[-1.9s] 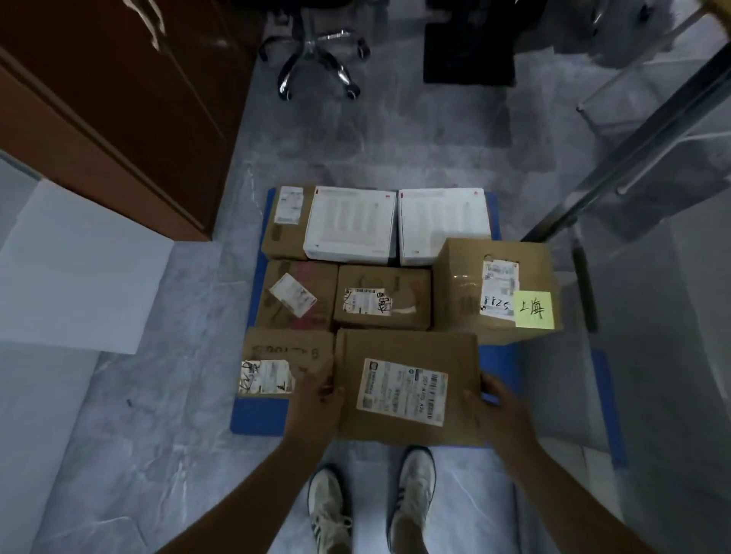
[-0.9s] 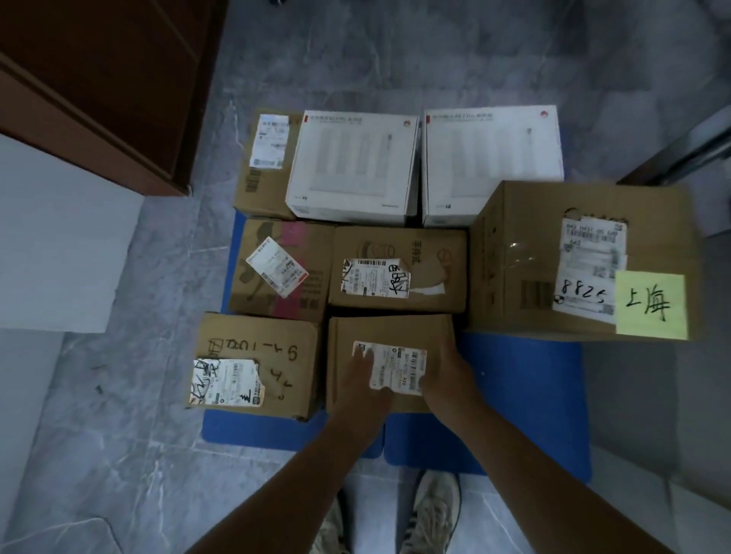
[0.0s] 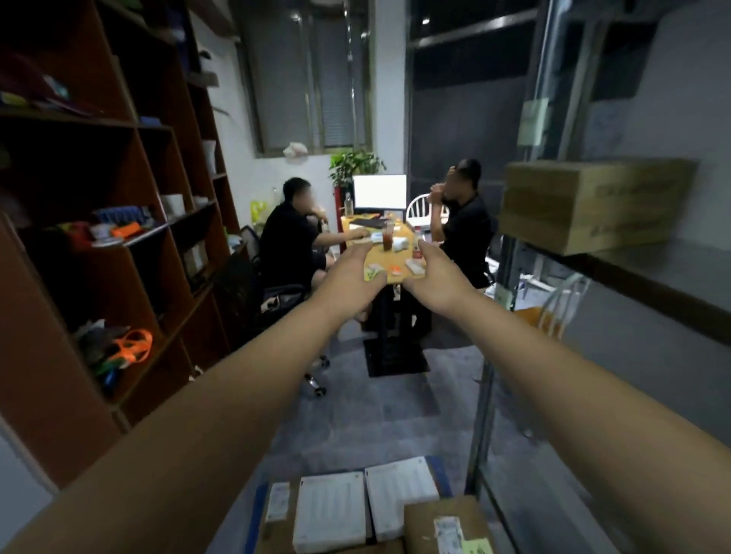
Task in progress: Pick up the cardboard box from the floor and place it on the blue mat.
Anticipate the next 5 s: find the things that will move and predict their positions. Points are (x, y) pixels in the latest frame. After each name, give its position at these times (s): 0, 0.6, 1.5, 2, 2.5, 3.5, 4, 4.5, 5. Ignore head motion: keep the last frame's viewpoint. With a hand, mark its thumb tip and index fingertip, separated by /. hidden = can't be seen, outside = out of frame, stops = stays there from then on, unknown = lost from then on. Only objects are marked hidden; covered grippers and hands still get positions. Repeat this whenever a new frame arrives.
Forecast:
left hand: (385, 273)/(376, 250) (445, 267)/(447, 212) unknown
right hand: (400, 277)/(414, 241) (479, 279)/(533, 206) unknown

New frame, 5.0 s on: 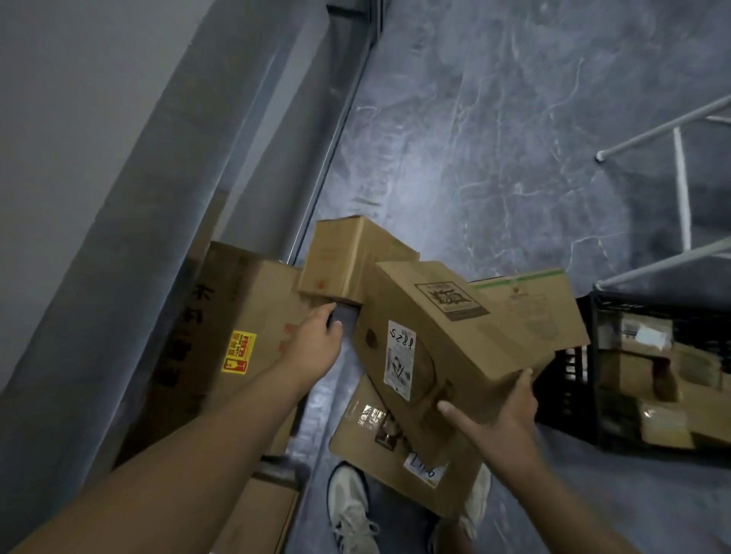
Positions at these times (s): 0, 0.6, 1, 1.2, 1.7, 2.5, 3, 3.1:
flat cardboard box marked 8825: (440, 356) (447, 374) (471, 264) (574, 116) hidden hidden hidden hidden
left hand: (336, 319)/(333, 301) (353, 319)/(363, 323) (299, 233)/(317, 220) outside unknown
right hand: (442, 400)/(531, 365) (501, 368)/(533, 362) (683, 180)/(681, 172) unknown

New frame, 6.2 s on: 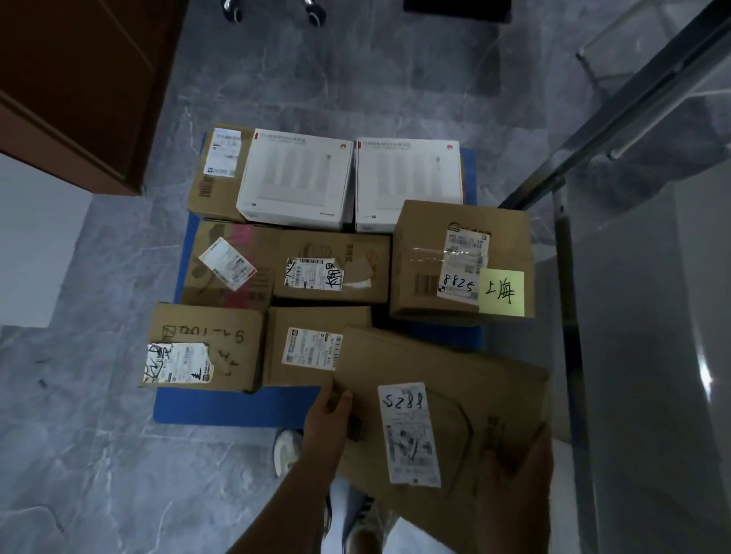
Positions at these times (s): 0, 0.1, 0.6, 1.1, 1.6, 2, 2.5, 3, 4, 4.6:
flat cardboard box marked 8825: hidden hidden (443, 377) (439, 380) outside hidden hidden hidden hidden hidden

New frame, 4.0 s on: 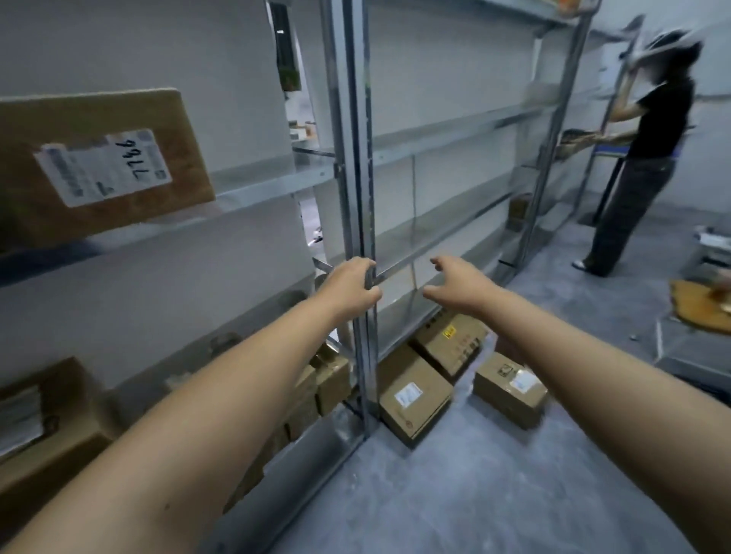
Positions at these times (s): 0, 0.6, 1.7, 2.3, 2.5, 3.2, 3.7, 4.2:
cardboard box with fragile symbol marked 7786: (511, 388) (511, 388) (511, 388) (511, 388) (512, 389) (519, 333) (540, 225) (513, 226)
left hand: (380, 288)/(375, 264) (464, 266)/(466, 253) (524, 258)/(522, 253) (499, 324)/(496, 324) (493, 351)/(488, 349) (492, 306)/(493, 305) (523, 209)/(514, 212) (512, 218)/(496, 214)
right hand: (422, 287)/(433, 255) (514, 281)/(525, 272) (564, 270)/(571, 266) (544, 338)/(555, 342) (544, 371)/(553, 378) (557, 319)/(552, 316) (582, 211)/(579, 207) (559, 208)/(553, 204)

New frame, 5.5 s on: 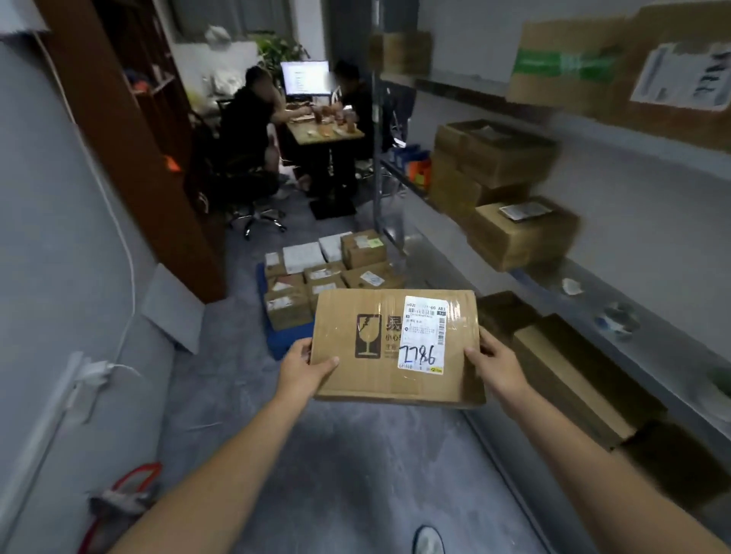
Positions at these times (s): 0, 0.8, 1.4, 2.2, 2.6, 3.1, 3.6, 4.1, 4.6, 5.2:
cardboard box with fragile symbol marked 7786: (396, 346) (311, 263) (264, 221) (272, 192) (278, 207) (287, 236) (280, 233) (278, 208) (278, 208) hidden
left hand: (337, 361)/(319, 344) (274, 280)/(261, 276) (228, 235)/(224, 225) (240, 192)/(241, 194) (252, 212)/(252, 210) (265, 238)/(263, 240) (261, 240)/(260, 237) (280, 165)/(280, 158) (297, 99)/(303, 87) (321, 100)/(336, 84)
right hand: (463, 343)/(469, 320) (351, 244)/(350, 237) (298, 212)/(301, 205) (298, 187)/(299, 183) (300, 202)/(305, 199) (308, 235)/(311, 230) (300, 229)/(304, 225) (297, 168)/(300, 164) (310, 96)/(320, 84) (326, 103)/(345, 88)

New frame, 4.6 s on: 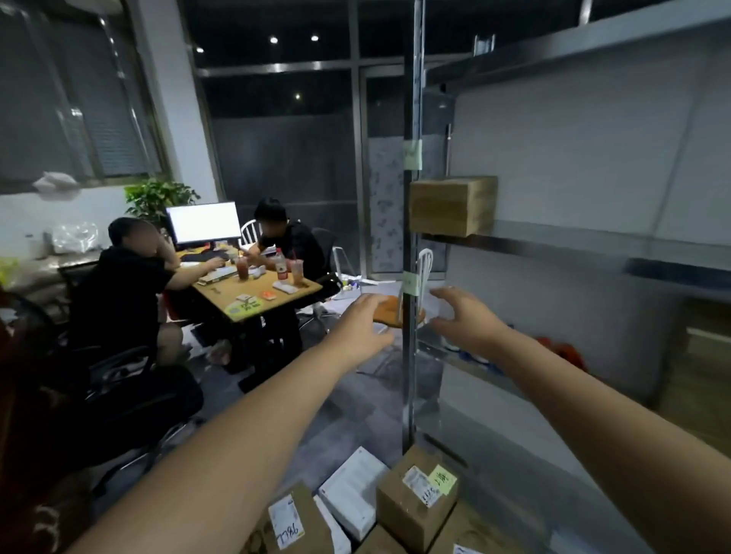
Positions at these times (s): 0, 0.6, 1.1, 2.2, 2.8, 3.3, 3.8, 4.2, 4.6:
left hand: (392, 333)/(387, 300) outside unknown
right hand: (428, 321)/(431, 289) outside unknown

